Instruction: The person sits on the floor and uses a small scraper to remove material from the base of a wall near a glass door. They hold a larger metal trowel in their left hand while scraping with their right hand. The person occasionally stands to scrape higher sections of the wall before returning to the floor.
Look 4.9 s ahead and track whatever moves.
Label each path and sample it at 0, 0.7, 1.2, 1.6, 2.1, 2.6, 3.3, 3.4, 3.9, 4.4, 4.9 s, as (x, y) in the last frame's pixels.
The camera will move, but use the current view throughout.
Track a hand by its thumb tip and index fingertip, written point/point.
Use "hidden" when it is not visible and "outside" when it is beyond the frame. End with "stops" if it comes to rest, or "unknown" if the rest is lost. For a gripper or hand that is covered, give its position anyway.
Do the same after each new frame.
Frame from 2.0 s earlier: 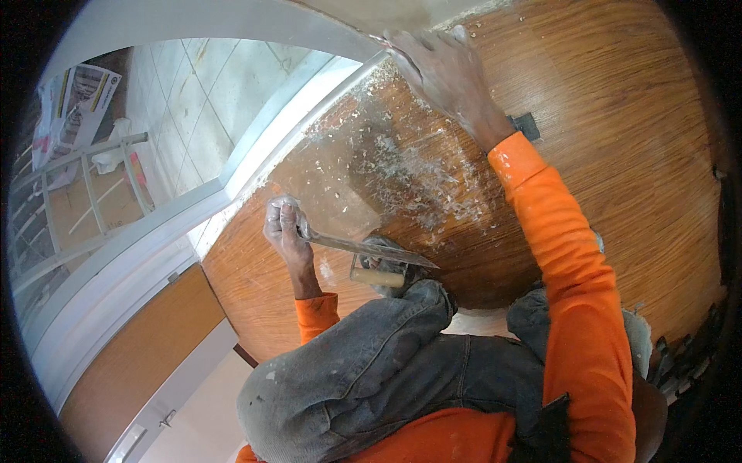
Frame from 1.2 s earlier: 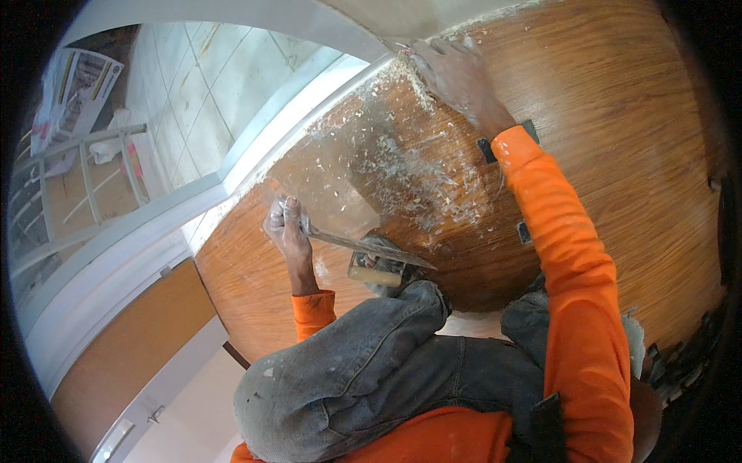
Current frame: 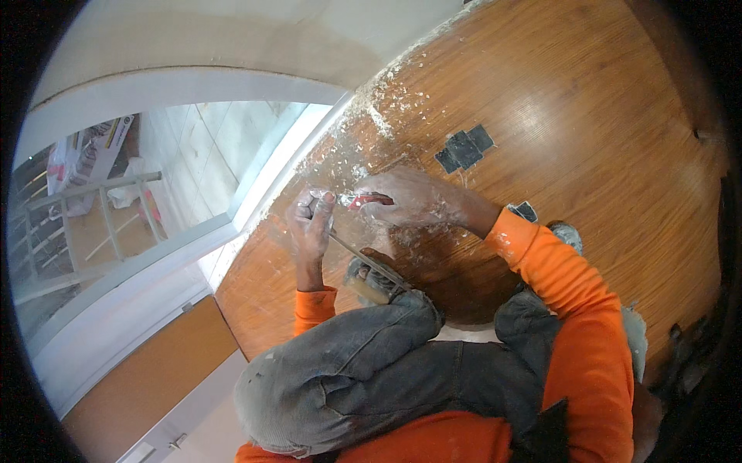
metal trowel with wooden handle: (371, 271) (366, 275) (355, 286) (368, 289) (378, 287) stops
small red-handled scraper: (366, 200) (353, 217) (384, 132) (377, 125) (372, 123) (374, 125) (368, 120) (368, 120) (369, 119) (360, 121) (386, 137)
left hand: (327, 193)/(329, 198) (312, 207)/(312, 205) (264, 232)/(279, 235) (291, 236)/(304, 240) (304, 229)/(316, 234) stops
right hand: (370, 214)/(365, 200) (361, 228)/(359, 216) (382, 112)/(368, 118) (374, 107)/(366, 113) (366, 106)/(357, 109) (367, 107)/(360, 110) (363, 106)/(357, 108) (363, 106)/(357, 108) (354, 121)/(350, 119) (345, 125)/(338, 117) (381, 116)/(375, 119)

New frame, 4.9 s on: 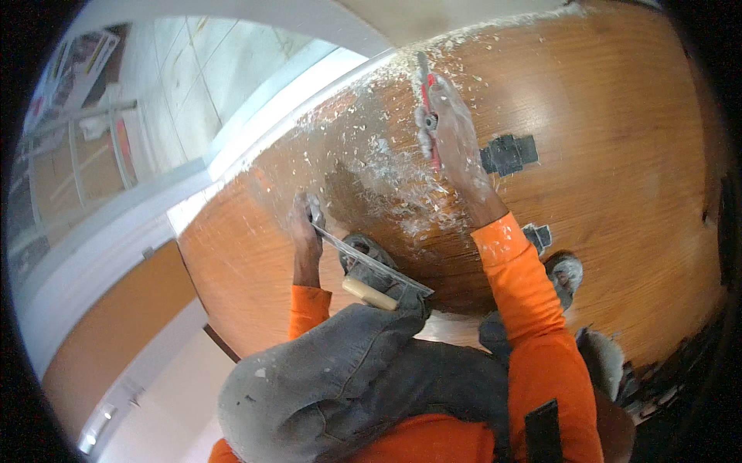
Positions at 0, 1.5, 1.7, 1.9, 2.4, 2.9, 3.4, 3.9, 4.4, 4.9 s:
small red-handled scraper: (429, 116) (396, 68) (395, 66) (399, 68) (409, 75) (424, 102) (420, 94) (416, 99) (407, 98) (410, 96)
right hand: (433, 90)/(420, 90) (400, 80)/(401, 59) (399, 78)/(401, 63) (402, 76)/(404, 68) (411, 79)/(404, 81) (413, 66)/(410, 83) (404, 63)/(406, 82) stops

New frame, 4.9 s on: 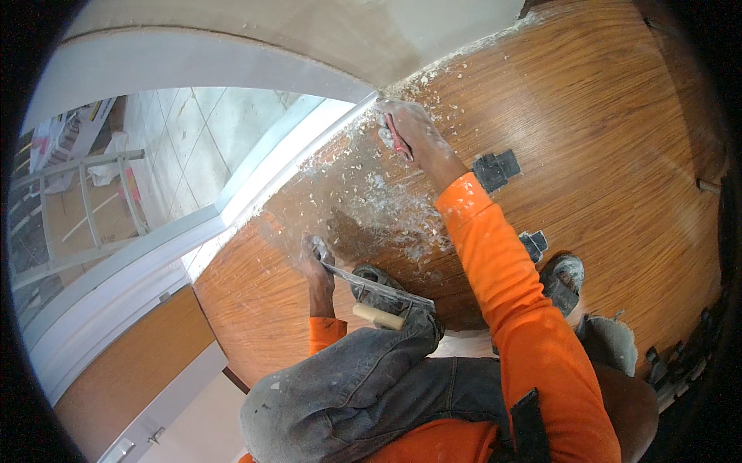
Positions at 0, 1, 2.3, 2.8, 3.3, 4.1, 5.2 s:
metal trowel with wooden handle: (379, 293) (380, 293) (384, 291) (382, 257) (378, 263) (371, 274) (389, 290)
small red-handled scraper: (395, 134) (393, 137) (399, 131) (421, 137) (415, 147) (401, 168) (398, 115)
left hand: (304, 234)/(319, 243) (304, 234)/(321, 244) (305, 236)/(321, 249) (343, 212)/(350, 210) (328, 187)/(326, 176) (292, 233)/(306, 234) (319, 232)/(335, 242)
right hand: (383, 104)/(392, 123) (381, 102)/(387, 122) (389, 105)/(391, 121) (407, 120)/(401, 130) (308, 193)/(315, 198) (375, 142)/(375, 156) (402, 124)/(409, 104)

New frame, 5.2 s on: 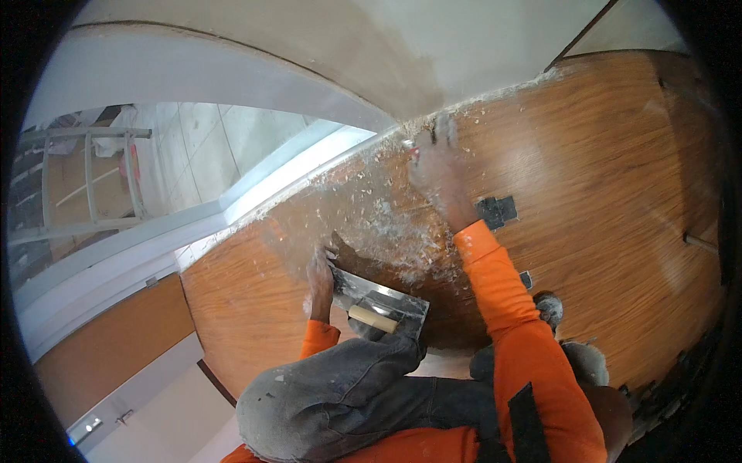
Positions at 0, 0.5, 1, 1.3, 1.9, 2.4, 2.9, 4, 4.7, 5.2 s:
metal trowel with wooden handle: (378, 308) (382, 297) (382, 265) (379, 273) (369, 297) stops
small red-handled scraper: (413, 148) (395, 142) (381, 150) (373, 155) (355, 166) (323, 224) (316, 215) (336, 250) (355, 238) (373, 222)
left hand: (319, 246)/(333, 256) (333, 245)/(342, 252) (338, 229)/(336, 227) (333, 226)/(329, 220) (349, 203)/(348, 180) (313, 231)/(316, 220) (309, 221)/(314, 208) (328, 252)/(334, 250) (344, 239)/(350, 238) (359, 235)/(361, 224)
right hand: (415, 156)/(424, 138) (409, 156)/(421, 142) (397, 161)/(405, 142) (369, 166)/(373, 144) (356, 181)/(358, 155) (394, 116)/(411, 98) (400, 106)/(421, 93) (394, 159)/(395, 150) (384, 173)/(386, 162) (379, 183)/(368, 198)

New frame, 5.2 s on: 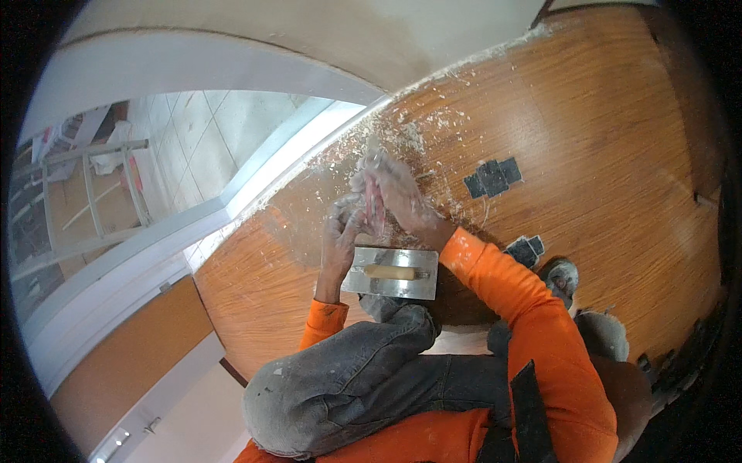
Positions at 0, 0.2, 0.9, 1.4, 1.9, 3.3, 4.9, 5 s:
small red-handled scraper: (372, 197) (388, 157) (388, 135) (393, 132) (401, 136) (403, 134) stops
left hand: (359, 211)/(360, 200) (340, 219)/(341, 211) (333, 226)/(336, 220) (333, 228)/(336, 222) stops
right hand: (373, 156)/(365, 172) (395, 123)/(384, 133) (396, 104)/(384, 117) (396, 98)/(387, 111) (399, 104)/(390, 117) stops

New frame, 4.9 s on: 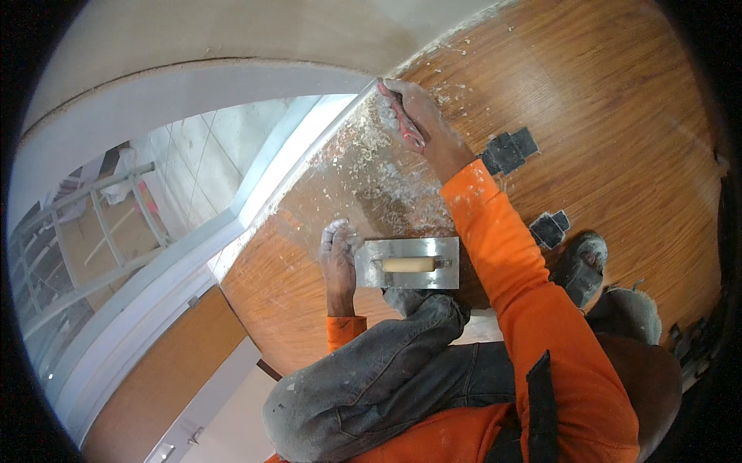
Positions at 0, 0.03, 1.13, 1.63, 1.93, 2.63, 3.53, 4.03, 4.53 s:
small red-handled scraper: (399, 112) (400, 112) (401, 113) (402, 115) (394, 118) (374, 117) (418, 102) (427, 95) (421, 95)
right hand: (386, 87)/(389, 100) (386, 85)/(389, 99) (384, 83)/(386, 97) (392, 86)/(391, 100) (386, 88)/(380, 100) (375, 126)/(360, 77) (403, 100)/(401, 87) (427, 106)/(431, 82) (421, 106)/(429, 79)

